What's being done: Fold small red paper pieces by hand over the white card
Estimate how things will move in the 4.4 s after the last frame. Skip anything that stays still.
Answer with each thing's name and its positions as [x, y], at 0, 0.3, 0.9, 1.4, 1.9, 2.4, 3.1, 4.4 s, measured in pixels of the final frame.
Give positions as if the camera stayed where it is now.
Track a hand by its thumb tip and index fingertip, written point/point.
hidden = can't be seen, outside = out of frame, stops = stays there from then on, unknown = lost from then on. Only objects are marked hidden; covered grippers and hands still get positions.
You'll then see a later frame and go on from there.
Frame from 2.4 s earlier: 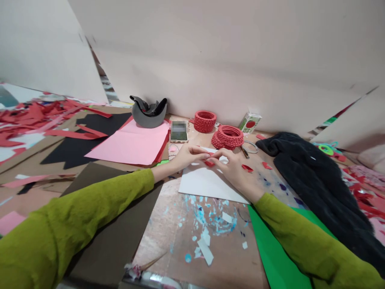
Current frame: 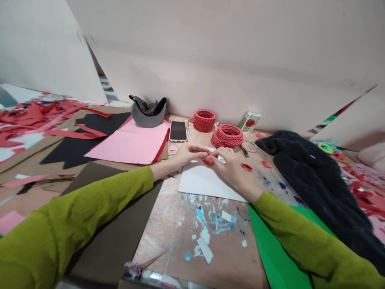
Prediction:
small red paper piece: [206, 154] [204, 155] [196, 151] [196, 159] hidden hidden hidden hidden
left hand: [207, 156]/[210, 152] [208, 157]/[210, 154] [199, 142]/[200, 139] [202, 147]/[204, 141] [207, 152]/[208, 151] [209, 153]/[209, 151] [208, 152]/[211, 156] [208, 152]/[207, 152]
right hand: [210, 156]/[211, 161] [209, 157]/[209, 162] [206, 160]/[210, 154] [208, 158]/[210, 154] [213, 155]/[212, 151] [213, 152]/[210, 152] [212, 153]/[209, 155] [215, 152]/[212, 154]

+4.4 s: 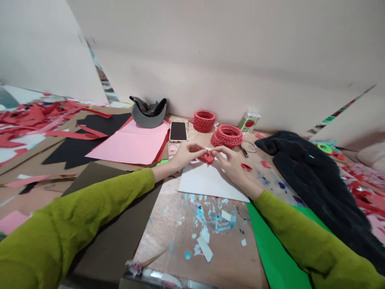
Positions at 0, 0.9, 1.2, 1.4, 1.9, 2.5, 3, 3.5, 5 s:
right hand: [215, 152]/[212, 154] [214, 152]/[212, 152] [214, 153]/[212, 153] [213, 153]/[212, 153] [214, 154]/[212, 155] [214, 154]/[212, 147] [213, 153]/[209, 146] [214, 154]/[210, 152] [211, 154]/[209, 158]

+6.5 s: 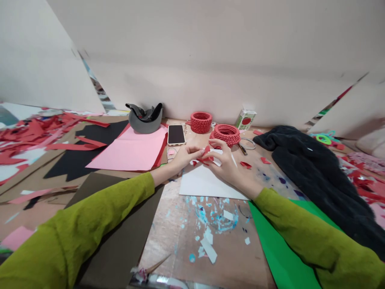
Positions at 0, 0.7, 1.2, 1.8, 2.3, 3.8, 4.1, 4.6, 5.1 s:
left hand: [205, 152]/[206, 153] [208, 156]/[209, 157] [209, 158]/[210, 161] [206, 153]/[208, 157] [204, 152]/[204, 151] [204, 154]/[205, 151] [206, 156]/[206, 153] [207, 157]/[208, 154] [209, 160]/[209, 157]
right hand: [207, 161]/[203, 159] [211, 153]/[212, 154] [211, 153]/[212, 155] [211, 155]/[212, 158] [212, 153]/[209, 154] [210, 157]/[208, 157] [210, 155]/[209, 157] [210, 155]/[211, 154] [207, 156]/[212, 165]

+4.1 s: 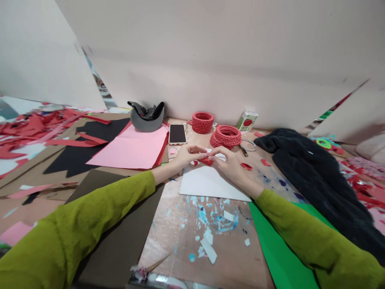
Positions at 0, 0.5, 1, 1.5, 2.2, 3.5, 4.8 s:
right hand: [212, 156]/[211, 157] [211, 155]/[212, 154] [209, 157]/[213, 165] [210, 155]/[211, 160] [212, 152]/[211, 155] stops

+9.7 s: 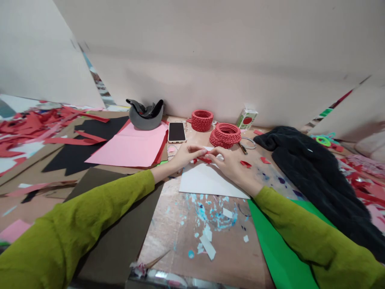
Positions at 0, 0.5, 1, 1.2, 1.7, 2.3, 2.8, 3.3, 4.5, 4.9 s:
small red paper piece: [206, 154] [205, 155] [204, 155] [196, 151] [195, 149] [196, 151] hidden hidden hidden hidden
left hand: [206, 152]/[208, 154] [206, 154]/[209, 153] [208, 154]/[208, 157] [200, 144]/[200, 145] [193, 142]/[195, 140] [199, 144]/[202, 139] [208, 152]/[210, 151] [206, 150]/[209, 153] [209, 156]/[210, 156] [206, 152]/[205, 152]
right hand: [208, 155]/[208, 159] [207, 156]/[207, 159] [207, 156]/[208, 161] [210, 153]/[209, 150] [208, 157]/[210, 155] [213, 152]/[211, 150] [213, 153]/[212, 154] [212, 151]/[209, 153] [211, 153]/[209, 157] [213, 151]/[211, 154]

